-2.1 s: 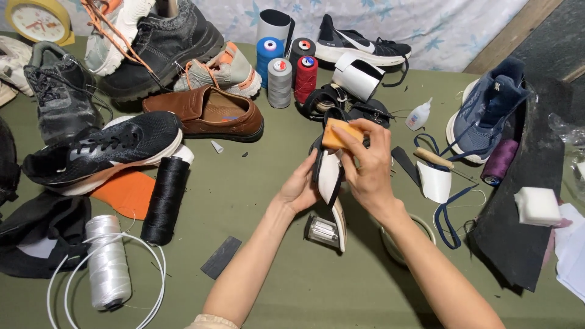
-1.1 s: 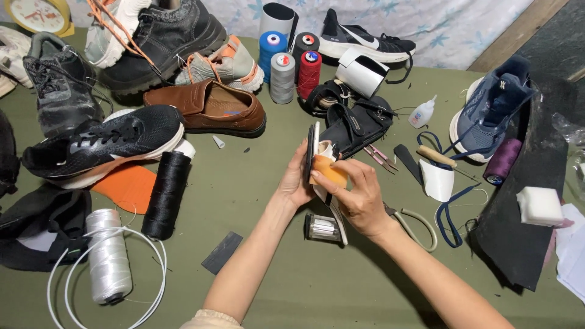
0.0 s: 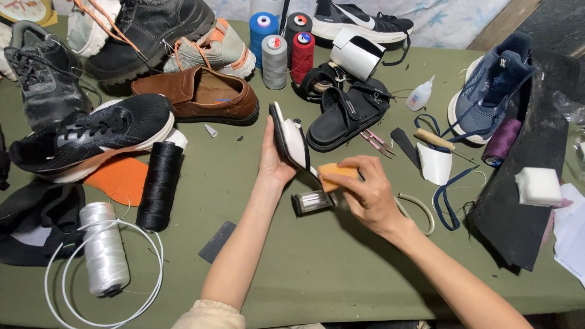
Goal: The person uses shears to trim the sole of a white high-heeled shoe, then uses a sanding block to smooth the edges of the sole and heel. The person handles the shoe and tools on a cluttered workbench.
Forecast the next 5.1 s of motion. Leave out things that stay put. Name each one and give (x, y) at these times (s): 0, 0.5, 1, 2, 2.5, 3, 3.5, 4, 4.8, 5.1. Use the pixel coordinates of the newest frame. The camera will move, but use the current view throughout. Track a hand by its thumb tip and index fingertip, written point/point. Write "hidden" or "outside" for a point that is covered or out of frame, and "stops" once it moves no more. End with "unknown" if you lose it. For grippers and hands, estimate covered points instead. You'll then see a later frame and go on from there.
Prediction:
white high-heeled sandal with black bow: (300, 157) (289, 153) (287, 153) (303, 158) (319, 119) (302, 118) (291, 113) (290, 111) (274, 117) (279, 118)
orange sanding block: (337, 175) (332, 185) (330, 190) (332, 215) (333, 188) (352, 159) (306, 145) (304, 177) (321, 171) (302, 174)
left hand: (270, 114)/(291, 121) (253, 109)/(276, 122) (253, 113)/(277, 123) (277, 118)/(320, 120) (283, 116)/(320, 123) (302, 131)/(315, 130) (292, 129)/(309, 120) (290, 130)/(308, 119) (270, 126)/(291, 115) (273, 128)/(296, 117)
right hand: (343, 183)/(328, 178) (335, 193)/(324, 192) (337, 197)/(326, 196) (320, 200)/(312, 188) (324, 170)/(326, 161) (368, 140)/(359, 138) (303, 158)/(296, 144) (315, 193)/(299, 185) (328, 189)/(312, 181) (303, 190)/(290, 186)

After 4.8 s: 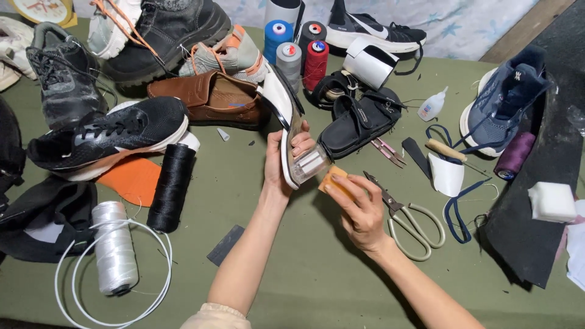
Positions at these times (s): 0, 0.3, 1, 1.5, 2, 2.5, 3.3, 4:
white high-heeled sandal with black bow: (287, 123) (292, 124) (295, 126) (313, 138) (321, 146) (319, 137) (339, 137) (346, 154)
orange sanding block: (335, 180) (316, 182) (368, 178) (353, 209) stops
left hand: (283, 132)/(304, 122) (286, 134)/(309, 124) (284, 144)/(317, 131) (305, 156)/(330, 150) (315, 163)/(325, 162) (310, 158)/(314, 154) (335, 158)/(341, 153) (339, 152)/(328, 129)
right hand: (340, 197)/(324, 189) (315, 198)/(302, 193) (371, 185)/(363, 170) (355, 144)/(326, 162) (330, 164)/(318, 164) (340, 149)/(327, 154) (326, 138)/(371, 97) (349, 149)/(365, 123)

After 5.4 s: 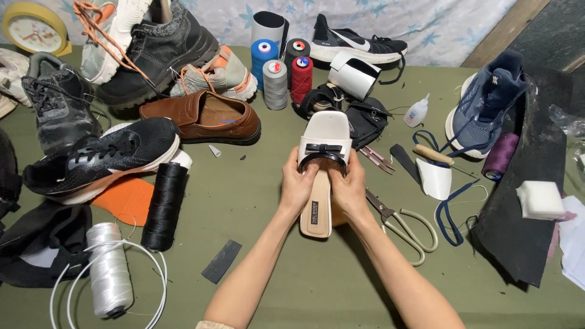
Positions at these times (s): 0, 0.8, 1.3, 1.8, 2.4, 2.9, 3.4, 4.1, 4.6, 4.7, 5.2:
white high-heeled sandal with black bow: (322, 172) (321, 171) (319, 171) (322, 173) (331, 182) (332, 181) (329, 180) (330, 180) (304, 176) (304, 179) (321, 189)
left hand: (317, 161)/(315, 151) (313, 162)/(308, 150) (314, 164)/(307, 145) (315, 164)/(308, 145) (331, 177)/(327, 157) (334, 176)/(328, 158) (337, 177)/(330, 158) (340, 177)/(332, 159) (310, 164)/(328, 165) (312, 170)/(334, 171) (326, 181)/(333, 201)
right hand: (331, 167)/(332, 152) (326, 162)/(322, 160) (325, 161)/(322, 163) (329, 163)/(324, 164) (337, 142)/(335, 113) (330, 139)/(320, 127) (325, 138)/(317, 123) (334, 134)/(328, 125) (376, 119)/(337, 120) (359, 125)/(327, 128) (354, 126)/(308, 144)

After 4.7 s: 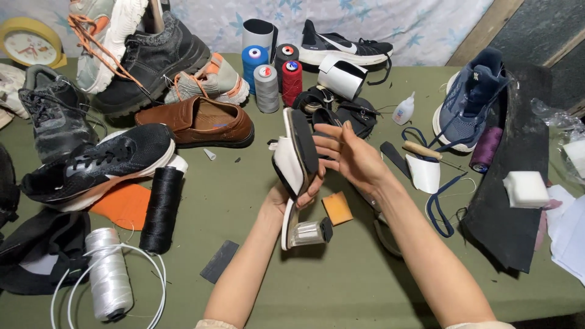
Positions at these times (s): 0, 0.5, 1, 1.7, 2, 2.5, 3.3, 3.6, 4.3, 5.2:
white high-heeled sandal with black bow: (297, 176) (314, 185) (302, 187) (294, 174) (303, 173) (303, 174) (300, 173) (293, 169) (305, 161) (317, 168)
left hand: (304, 167)/(326, 168) (318, 177)/(326, 196) (314, 175)/(327, 189) (298, 169)/(318, 176) (309, 167)/(315, 175) (311, 169)/(314, 176) (307, 163)/(317, 173) (296, 154)/(304, 179) (302, 153)/(290, 143) (305, 167)/(305, 144)
right hand: (346, 122)/(318, 126) (341, 122)/(300, 141) (332, 122)/(306, 130) (333, 149)/(325, 142) (321, 154)/(324, 131) (317, 156)/(321, 133) (323, 154)/(322, 134) (313, 169)/(310, 148) (302, 173)/(326, 137) (319, 164)/(321, 153)

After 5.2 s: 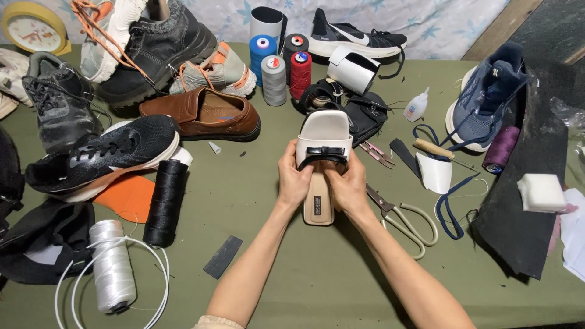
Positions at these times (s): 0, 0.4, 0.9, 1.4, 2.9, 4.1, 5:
white high-heeled sandal with black bow: (323, 166) (319, 169) (317, 165) (318, 165) (311, 185) (343, 221) (371, 247)
left hand: (310, 165)/(310, 142) (314, 157)/(308, 143) (306, 159)/(299, 134) (306, 161)/(298, 135) (321, 143)/(327, 135) (322, 197)/(327, 185) (349, 216)/(340, 185)
right hand: (324, 163)/(327, 151) (318, 158)/(319, 155) (315, 158)/(318, 151) (313, 158)/(316, 156) (314, 190)/(312, 184) (335, 204)/(325, 203) (366, 237)/(342, 231)

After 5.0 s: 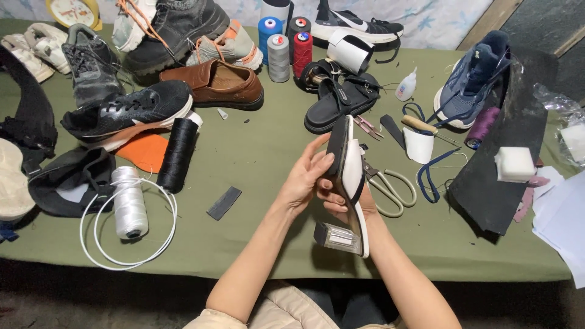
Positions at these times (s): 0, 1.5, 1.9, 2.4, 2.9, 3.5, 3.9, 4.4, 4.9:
white high-heeled sandal with black bow: (347, 183) (332, 120) (332, 112) (392, 51) outside (395, 24) (385, 33) stops
left hand: (330, 156)/(326, 135) (325, 123)/(314, 94) (329, 118)/(312, 91) (299, 109)/(305, 112) (304, 115)/(313, 124) (307, 114)/(315, 123) stops
right hand: (343, 171)/(323, 166) (325, 143)/(333, 125) (327, 137)/(336, 121) (372, 84)/(384, 71) (397, 12)/(425, 12) (378, 44)/(406, 35) (379, 44)/(397, 39) (379, 45)/(391, 40) (386, 31)/(403, 21)

